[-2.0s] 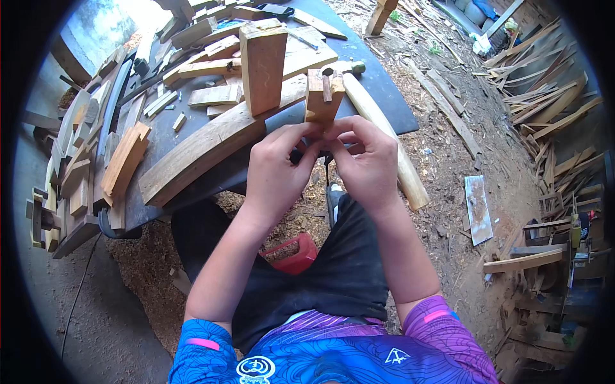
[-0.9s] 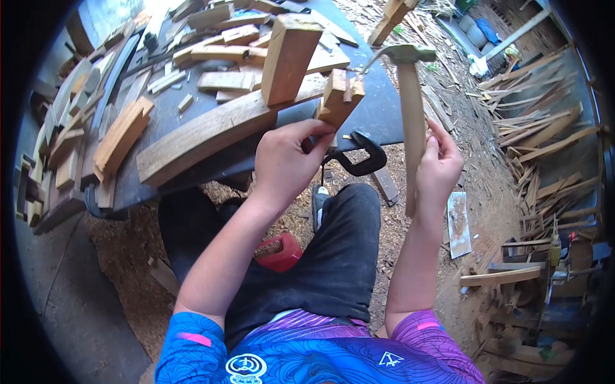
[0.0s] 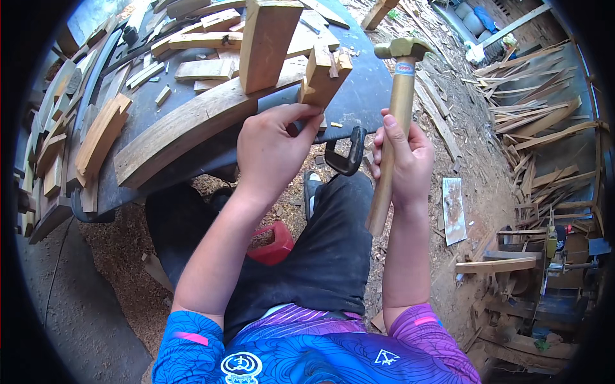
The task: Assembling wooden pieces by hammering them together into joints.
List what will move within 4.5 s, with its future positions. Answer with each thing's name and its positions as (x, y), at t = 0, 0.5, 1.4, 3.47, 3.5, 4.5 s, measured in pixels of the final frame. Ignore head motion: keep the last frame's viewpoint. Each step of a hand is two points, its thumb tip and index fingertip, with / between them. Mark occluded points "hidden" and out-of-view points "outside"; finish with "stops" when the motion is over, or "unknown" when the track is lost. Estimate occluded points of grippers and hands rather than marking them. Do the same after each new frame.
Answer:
claw hammer with wooden handle: (398, 120) (391, 168) (374, 172) (377, 169) (382, 168) (363, 176)
notched wooden block: (325, 77) (321, 78) (323, 76) (323, 80) (322, 81) (311, 78)
right hand: (387, 116)/(378, 116) (379, 188)/(375, 166) (362, 190)/(374, 130) (363, 190)/(387, 133) (368, 191)/(393, 136) (353, 190)/(369, 139)

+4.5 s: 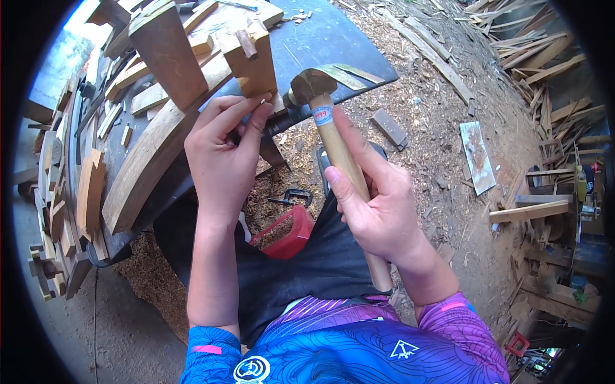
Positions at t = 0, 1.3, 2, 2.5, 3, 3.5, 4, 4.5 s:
claw hammer with wooden handle: (340, 158) (338, 156) (329, 155) (336, 150) (328, 157) (343, 151) (326, 156) (355, 142)
notched wooden block: (252, 62) (246, 60) (257, 54) (260, 57) (259, 52) (263, 56) stops
left hand: (269, 110)/(263, 96) (267, 110)/(264, 95) (273, 107)/(253, 109) (274, 107)/(255, 108) (275, 108)/(254, 97) (274, 104)/(246, 111) (274, 103)/(248, 111) (272, 105)/(252, 109)
right hand: (334, 176)/(339, 110) (331, 179)/(333, 111) (334, 187)/(330, 103) (335, 183)/(328, 109) (327, 180)/(316, 112) (330, 185)/(331, 107) (328, 178)/(318, 107) (344, 179)/(353, 101)

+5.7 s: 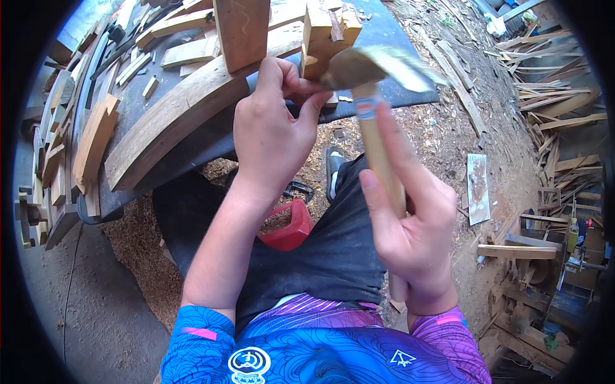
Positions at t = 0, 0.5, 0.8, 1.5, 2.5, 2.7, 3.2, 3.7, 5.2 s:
claw hammer with wooden handle: (379, 154) (397, 153) (411, 164) (424, 156) (424, 157) (420, 162) (426, 147) (420, 157) (430, 160)
notched wooden block: (328, 40) (331, 42) (329, 46) (349, 44) (355, 47) (350, 47) (355, 49) (360, 48) (369, 51)
left hand: (322, 92)/(293, 86) (324, 90)/(294, 88) (336, 94)/(312, 87) (368, 93)/(325, 33) (363, 117)/(369, 96) (363, 122)/(371, 96) (360, 104)/(358, 95) (360, 96)/(355, 89) (353, 83)/(342, 51)
right hand: (377, 170)/(399, 98) (379, 177)/(392, 107) (399, 184)/(420, 123) (416, 159)/(437, 104) (416, 170)/(435, 121) (411, 173)/(428, 122) (416, 159)/(435, 107) (409, 170)/(427, 113) (421, 167)/(438, 117)

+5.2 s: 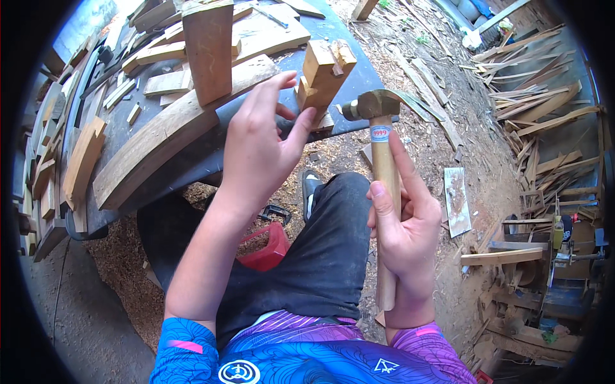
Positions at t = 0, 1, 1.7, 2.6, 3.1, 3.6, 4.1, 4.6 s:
claw hammer with wooden handle: (384, 178) (382, 159) (379, 162) (391, 159) (402, 153) (407, 145) (377, 150) (396, 144)
left hand: (309, 111)/(299, 81) (326, 109)/(315, 88) (324, 111)/(316, 86) (319, 122)/(320, 84) (319, 119)/(321, 81) (316, 122)/(318, 82) (318, 123)/(319, 83) (318, 116)/(317, 82)
right hand: (375, 185)/(391, 136) (370, 169)/(384, 119) (368, 170)/(383, 118) (386, 170)/(401, 115) (397, 165)/(418, 111) (401, 157)/(417, 103) (379, 149)/(391, 98) (395, 152)/(405, 106)

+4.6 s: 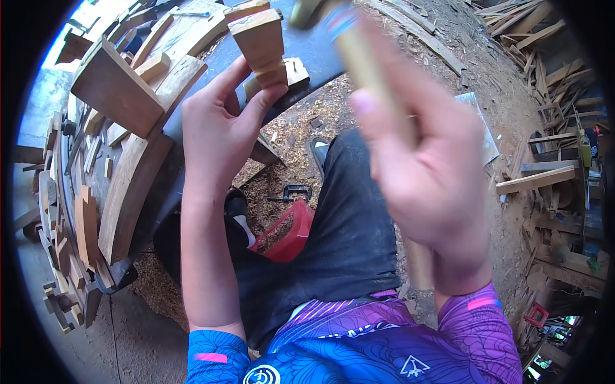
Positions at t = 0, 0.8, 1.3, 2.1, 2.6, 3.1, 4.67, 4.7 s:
claw hammer with wooden handle: (375, 86) (353, 73) (351, 55) (274, 3) (252, 0) (290, 20) stops
notched wooden block: (260, 46) (246, 48) (245, 52) (310, 91) (306, 101) (315, 224) (301, 202) (301, 205)
small flat wooden strip: hidden (282, 89) (268, 107) (252, 134) (248, 141) (286, 223) hidden hidden
left hand: (276, 88)/(260, 53) (269, 82)/(256, 67) (239, 75)/(260, 77) (291, 127)/(288, 108) (285, 136)/(278, 115) (310, 241)/(295, 216) (285, 190)/(288, 198) (285, 189)/(287, 198)
right hand: (364, 99)/(357, 35) (337, 62)/(334, 28) (328, 41)/(318, 6) (277, 15)/(283, 6) (254, 17)/(253, 8) (315, 239)/(305, 209) (299, 208)/(305, 199) (299, 206)/(306, 199)

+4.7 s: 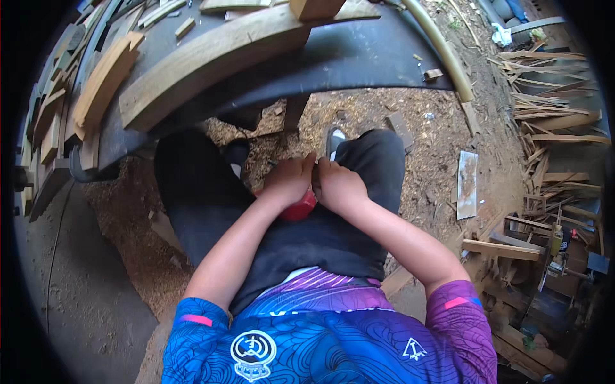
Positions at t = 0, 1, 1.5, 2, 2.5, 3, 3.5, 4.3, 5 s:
claw hammer with wooden handle: (434, 41) (434, 41) (434, 41) (434, 41) (434, 41) (434, 41) (417, 17) hidden hidden
notched wooden block: (316, 179) (341, 186) (348, 194) (354, 202) (350, 201) (321, 197) (309, 159) hidden hidden
left hand: (309, 157)/(302, 168) (304, 164)/(310, 162) (308, 159)/(317, 156) (304, 173)/(309, 157) (303, 157)/(307, 130) (338, 231)/(328, 166) (314, 179)/(297, 144) unknown
right hand: (316, 178)/(324, 175) (323, 191)/(328, 173) (340, 202)/(330, 177) (357, 204)/(332, 181) (348, 202)/(332, 181) (336, 217)/(331, 175) (407, 25)/(414, 22) unknown

